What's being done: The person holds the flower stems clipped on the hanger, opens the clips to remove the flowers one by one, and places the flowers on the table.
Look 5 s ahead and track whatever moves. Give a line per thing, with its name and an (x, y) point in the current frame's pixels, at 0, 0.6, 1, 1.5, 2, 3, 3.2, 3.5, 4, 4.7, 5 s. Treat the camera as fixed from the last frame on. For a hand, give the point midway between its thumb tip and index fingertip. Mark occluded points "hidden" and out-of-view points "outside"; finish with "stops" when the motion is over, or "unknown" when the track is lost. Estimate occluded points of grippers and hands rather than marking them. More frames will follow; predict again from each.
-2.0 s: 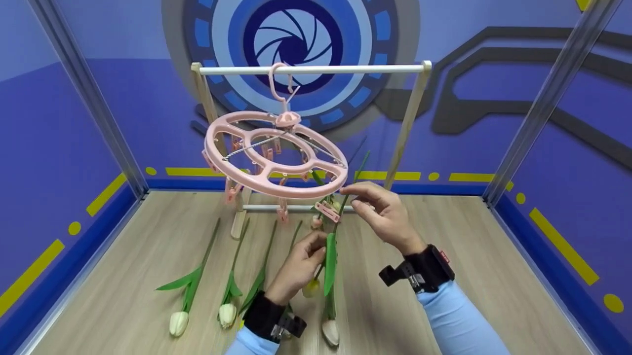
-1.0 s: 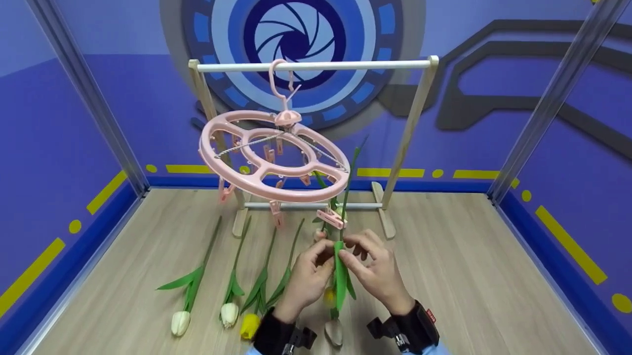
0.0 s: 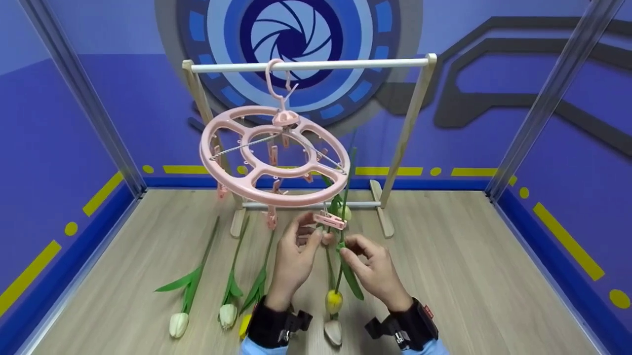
pale yellow artificial tulip: (341, 246) (337, 250) (338, 249) (339, 249) (342, 247) (346, 246) (347, 247) (349, 246) (354, 244) (363, 240) (368, 238)
right hand: (343, 251) (339, 254) (338, 255) (340, 258) (344, 257) (349, 257) (350, 257) (350, 256) (355, 254) (364, 249) (369, 248)

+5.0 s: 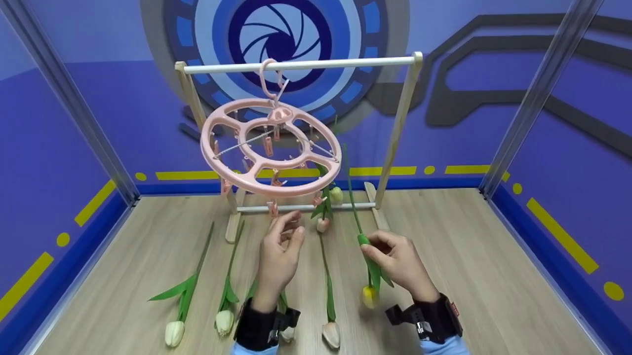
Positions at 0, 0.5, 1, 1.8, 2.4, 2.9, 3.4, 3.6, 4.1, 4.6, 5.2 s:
pale yellow artificial tulip: (362, 240) (372, 237) (378, 240) (374, 246) (369, 257) (363, 266) (359, 274) (357, 277) (357, 278) (358, 278) (361, 280)
left hand: (306, 223) (304, 230) (302, 238) (308, 242) (314, 247) (316, 255) stops
right hand: (364, 249) (374, 246) (381, 251) (376, 253) (373, 263) (369, 273) (366, 281) (364, 283) (362, 285) (365, 283) (371, 280)

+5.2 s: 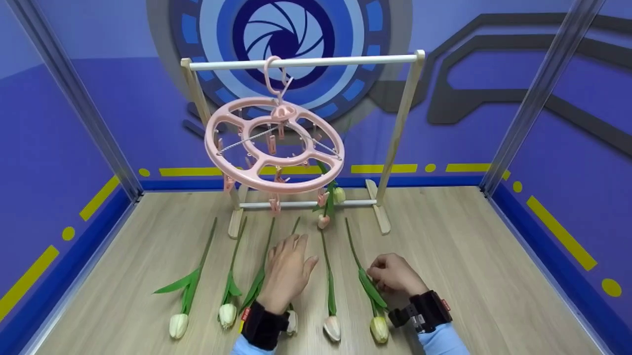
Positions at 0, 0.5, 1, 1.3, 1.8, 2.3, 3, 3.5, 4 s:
pink artificial tulip: (330, 193) (330, 193) (330, 193) (330, 193) hidden hidden (334, 200) (324, 219) (335, 230)
left hand: (315, 249) (319, 246) (336, 233) (344, 219) (347, 194) (340, 188) (321, 191) (300, 192) (283, 198)
right hand: (371, 276) (375, 267) (374, 245) (375, 229) (366, 212) (355, 199) (344, 199) (330, 211) (338, 222)

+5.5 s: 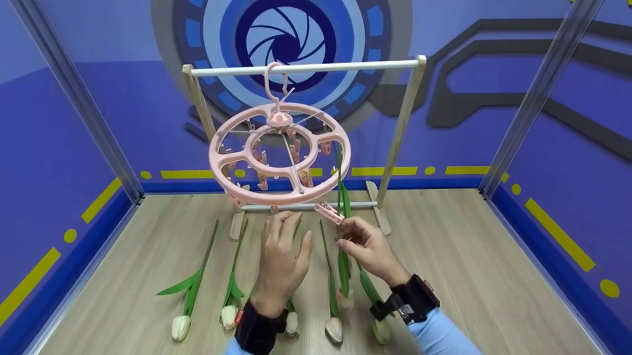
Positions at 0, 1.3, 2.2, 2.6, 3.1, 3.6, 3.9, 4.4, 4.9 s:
left hand: (310, 226) (323, 214) (318, 215) stops
right hand: (342, 239) (341, 255) (343, 255) (340, 255) (339, 256) (338, 256) (340, 255) stops

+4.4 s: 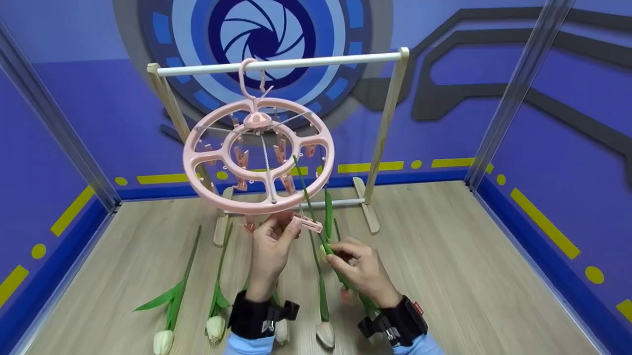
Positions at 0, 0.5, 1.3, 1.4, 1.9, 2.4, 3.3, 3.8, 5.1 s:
pink artificial tulip: (327, 248) (329, 246) (332, 246) (332, 246) (334, 246) (339, 244) (357, 243) (382, 239) (399, 242)
left hand: (302, 221) (303, 221) (301, 222) (300, 222) (301, 221) (300, 218) (300, 218) (306, 222) (320, 242)
right hand: (328, 257) (332, 255) (333, 254) (334, 254) (335, 254) (341, 252) (357, 250) (383, 247) (401, 249)

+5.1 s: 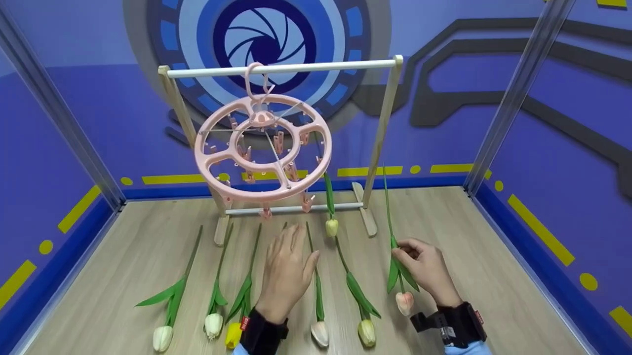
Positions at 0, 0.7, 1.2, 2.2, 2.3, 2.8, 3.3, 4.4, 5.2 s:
pink artificial tulip: (394, 244) (389, 257) (381, 265) (377, 273) stops
left hand: (316, 242) (320, 250) (321, 251) (320, 252) (320, 252) (319, 251) (318, 250) (342, 205) (327, 185)
right hand: (396, 251) (391, 260) (385, 270) (382, 279) (382, 279) (387, 278) (389, 275) (365, 220) (346, 192)

